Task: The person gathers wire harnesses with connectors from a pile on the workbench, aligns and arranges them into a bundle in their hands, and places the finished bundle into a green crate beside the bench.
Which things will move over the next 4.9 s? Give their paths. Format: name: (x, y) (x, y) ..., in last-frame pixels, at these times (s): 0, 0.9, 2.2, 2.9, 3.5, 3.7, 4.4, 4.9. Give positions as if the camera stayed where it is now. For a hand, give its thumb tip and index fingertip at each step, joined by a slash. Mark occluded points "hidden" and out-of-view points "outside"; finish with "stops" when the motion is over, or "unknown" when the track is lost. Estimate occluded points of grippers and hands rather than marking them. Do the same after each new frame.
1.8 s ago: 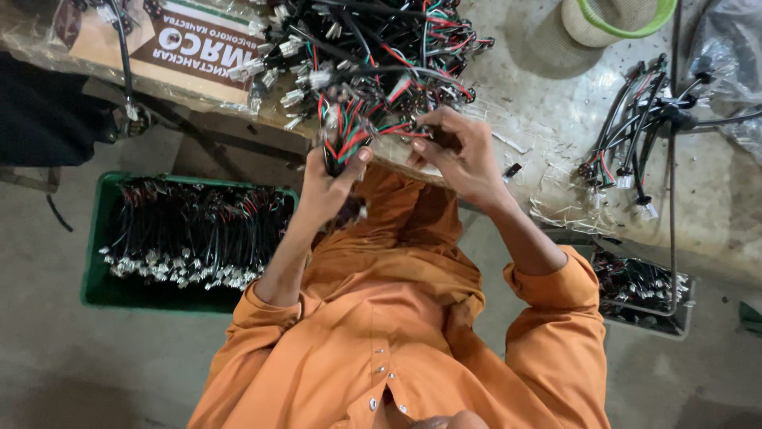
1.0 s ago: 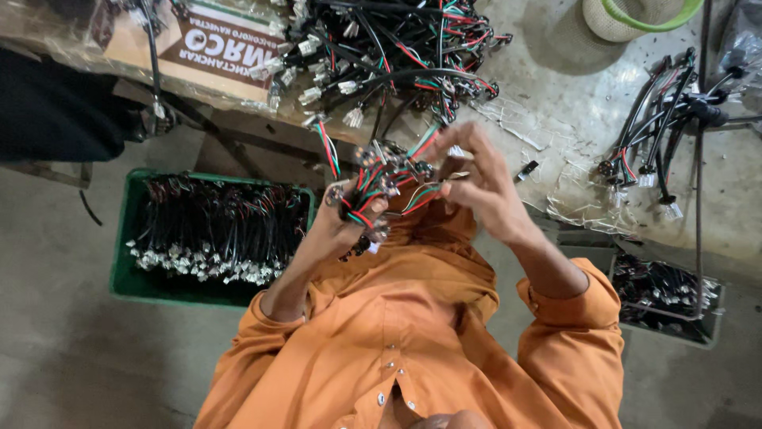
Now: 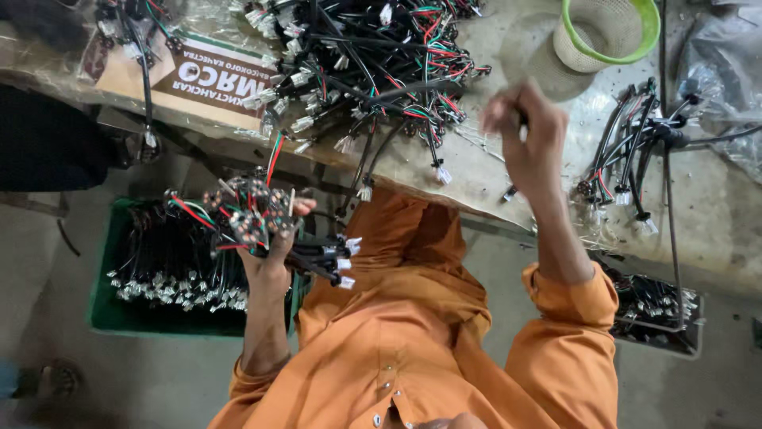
bundle of wire harnesses: (264, 226) (309, 267) (335, 186) (297, 237) (357, 270) (323, 244) (334, 242) (353, 271)
black wire harness with white connector: hidden hidden (404, 45) (367, 206) (384, 268) hidden hidden hidden
black wire harness with white connector: hidden hidden hidden hidden hidden hidden (470, 180) (406, 229)
left hand: (286, 226)/(291, 209) (326, 284)/(315, 257) (352, 195)/(336, 191) (302, 230)/(318, 217) (359, 287)/(360, 265) (335, 251)/(331, 245) (338, 246)/(341, 235) (380, 283)/(375, 257)
right hand: (495, 122)/(489, 112) (368, 266)/(374, 249) (461, 71)/(456, 83) (419, 248)/(394, 210) (408, 285)/(414, 266) (437, 208)/(438, 183) (526, 208)/(535, 210) (425, 284)/(426, 269)

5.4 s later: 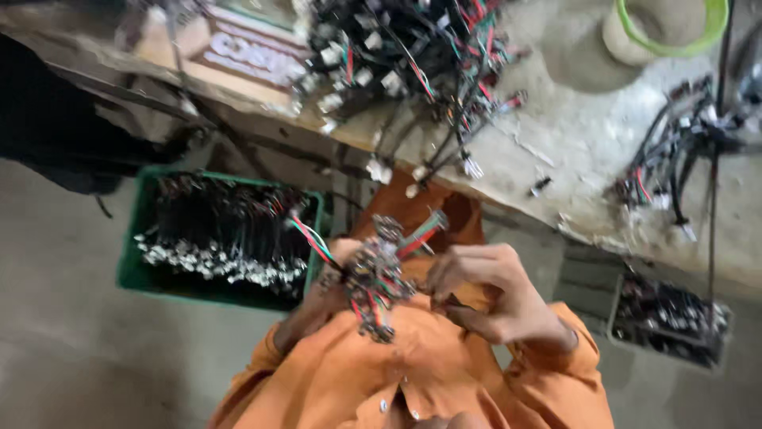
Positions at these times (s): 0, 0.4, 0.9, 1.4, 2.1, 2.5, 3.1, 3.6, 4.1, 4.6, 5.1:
bundle of wire harnesses: (376, 274) (385, 249) (364, 229) (382, 259) (319, 234) (316, 227) (358, 222) (381, 206) (386, 209) (391, 219) (347, 213)
black wire harness with white connector: (419, 290) (422, 253) hidden hidden hidden hidden hidden hidden hidden hidden hidden
black wire harness with white connector: (467, 141) (467, 141) (461, 154) (445, 261) (371, 237) (345, 247) hidden hidden hidden hidden hidden
black wire harness with white connector: hidden hidden hidden hidden hidden (505, 73) (424, 229) (440, 196) (429, 187) (428, 205) hidden
left hand: (390, 301)/(386, 269) (398, 272)/(400, 243) (377, 247)/(375, 227) (402, 264)/(405, 225) (353, 244)/(339, 227) (348, 240)/(336, 230) (368, 242)/(372, 220) (389, 221)/(385, 212) (394, 234)/(380, 189) (401, 249)/(389, 197) (370, 218)/(371, 214)
right hand: (446, 305)/(446, 298) (450, 268)/(443, 250) (502, 132)/(503, 106) (488, 274)/(470, 261) (494, 174)/(493, 144) (534, 79)/(534, 73) (457, 239)/(456, 230) (471, 198)/(479, 188) (434, 207)/(442, 195) (439, 234)/(442, 223) (495, 133)/(503, 139)

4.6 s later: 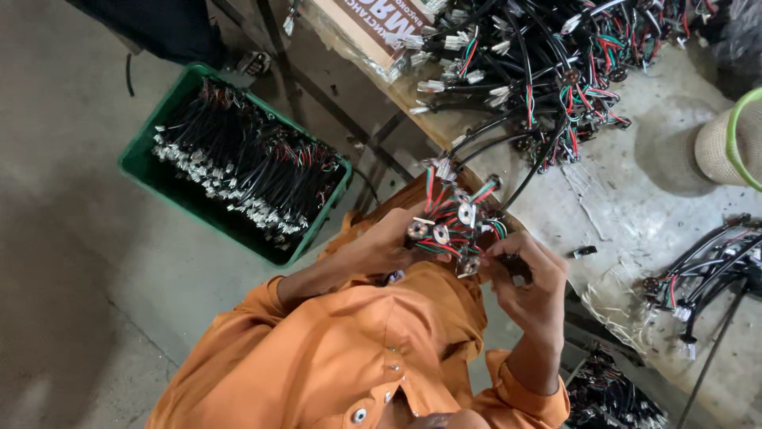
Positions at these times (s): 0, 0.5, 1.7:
bundle of wire harnesses: (446, 226) (401, 200) (393, 190)
black wire harness with white connector: hidden (587, 158) (434, 200)
left hand: (443, 259)/(454, 204) (422, 215)/(423, 212) (405, 208)/(402, 202)
right hand: (488, 261)/(498, 252) (572, 189)/(574, 197) (452, 205)/(488, 180)

